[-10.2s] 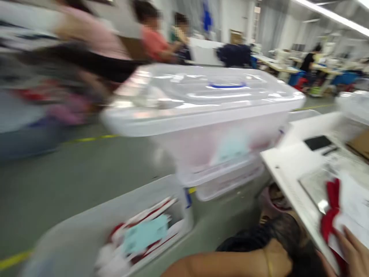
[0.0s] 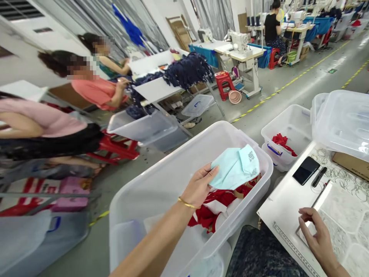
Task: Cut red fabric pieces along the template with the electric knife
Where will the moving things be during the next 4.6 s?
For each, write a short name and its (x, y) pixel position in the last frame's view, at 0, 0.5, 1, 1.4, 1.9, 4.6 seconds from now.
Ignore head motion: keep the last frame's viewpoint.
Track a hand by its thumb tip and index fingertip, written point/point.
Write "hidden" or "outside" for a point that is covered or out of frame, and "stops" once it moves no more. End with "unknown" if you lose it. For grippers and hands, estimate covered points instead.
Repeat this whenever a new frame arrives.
light blue paper ticket with QR codes: (235, 167) (306, 195) outside (351, 215) (339, 200) (319, 200)
red and white fabric stack with cardboard template: (222, 204) (222, 204) (222, 204) (222, 204) (222, 204) (219, 182)
left hand: (219, 168)/(226, 168) (280, 187)/(281, 186) (301, 201)/(300, 196) (338, 188)/(326, 184) (321, 178)/(309, 174) (206, 193)/(204, 189)
right hand: (302, 218)/(300, 212) (328, 196)/(315, 195) (355, 194)/(350, 203) (368, 180)/(338, 178) (345, 222)/(330, 217) unknown

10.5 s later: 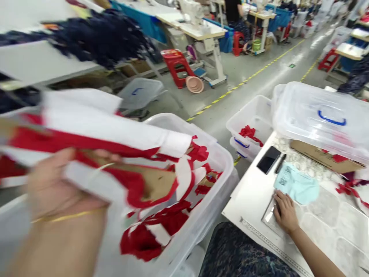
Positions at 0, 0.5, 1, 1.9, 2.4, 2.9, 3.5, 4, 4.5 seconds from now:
red and white fabric stack with cardboard template: hidden hidden hidden (327, 272) outside outside (309, 266) (307, 261) (273, 219)
narrow red and white fabric bundle with cardboard: hidden hidden (306, 203) (316, 217) stops
right hand: (277, 205)/(273, 196) (294, 192)/(295, 182) (329, 220)/(329, 211) outside outside outside outside (308, 272)/(307, 275) (306, 268)/(309, 272)

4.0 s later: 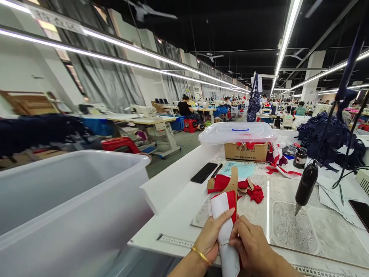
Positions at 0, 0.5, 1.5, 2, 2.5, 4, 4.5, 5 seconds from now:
red and white fabric stack with cardboard template: (226, 223) (185, 201) (231, 234) (247, 236) (246, 218) (253, 177) (250, 178) (251, 173)
left hand: (238, 208)/(231, 211) (181, 192)/(176, 189) (236, 208)/(238, 209) (243, 196)/(262, 210) (245, 227)/(242, 209) (245, 173)/(243, 172) (237, 169)/(236, 166) (235, 159)/(234, 160)
right hand: (232, 239)/(230, 243) (246, 256)/(245, 254) (238, 206)/(239, 220) (248, 200)/(251, 210) (261, 187)/(261, 188) (274, 192)/(273, 188) (272, 195)/(270, 190) (272, 195)/(270, 192)

